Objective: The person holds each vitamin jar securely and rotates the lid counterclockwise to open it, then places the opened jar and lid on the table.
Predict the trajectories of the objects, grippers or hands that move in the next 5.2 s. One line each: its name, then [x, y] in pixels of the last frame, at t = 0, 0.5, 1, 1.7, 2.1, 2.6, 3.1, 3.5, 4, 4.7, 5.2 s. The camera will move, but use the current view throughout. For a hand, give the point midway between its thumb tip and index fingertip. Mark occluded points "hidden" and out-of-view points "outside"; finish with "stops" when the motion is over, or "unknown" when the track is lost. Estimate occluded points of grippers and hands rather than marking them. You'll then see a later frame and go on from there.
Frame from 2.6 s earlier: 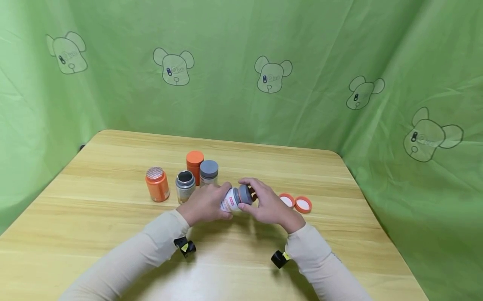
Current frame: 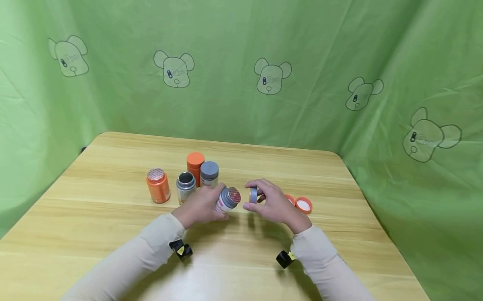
gray vitamin jar with white label: [226, 201] [223, 199] [219, 202] [207, 203] [190, 202] [179, 200] [175, 197] [174, 194] [174, 194] stops
gray screw lid with orange rim: [254, 195] [257, 195] [260, 193] [268, 193] [270, 194] [269, 198] stops
left hand: [240, 204] [239, 202] [236, 202] [223, 202] [208, 204] [195, 201] [190, 194] [188, 191] [187, 189] [214, 195] [216, 198]
right hand: [256, 195] [268, 201] [274, 202] [280, 202] [283, 202] [282, 205] [282, 207] [282, 207] [278, 200] [229, 175] [220, 174]

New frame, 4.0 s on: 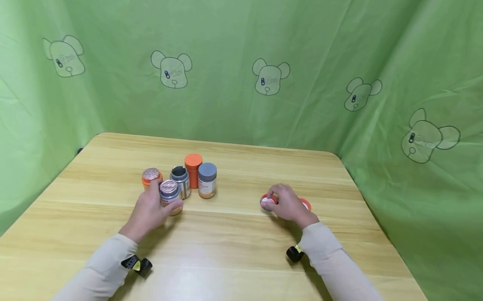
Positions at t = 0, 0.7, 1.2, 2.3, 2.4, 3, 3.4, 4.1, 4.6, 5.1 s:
gray vitamin jar with white label: [208, 186] [208, 186] [209, 187] [246, 205] [243, 207] [236, 207] [234, 207] [236, 205] stops
gray screw lid: [207, 171] [207, 171] [209, 173] [256, 189] [256, 190] [250, 196] [247, 199] [248, 196] stops
left hand: [185, 191] [212, 197] [214, 199] [227, 203] [232, 202] [250, 209] stops
right hand: [276, 201] [227, 176] [218, 176] [258, 187] [259, 189] [254, 195] [256, 193] stops

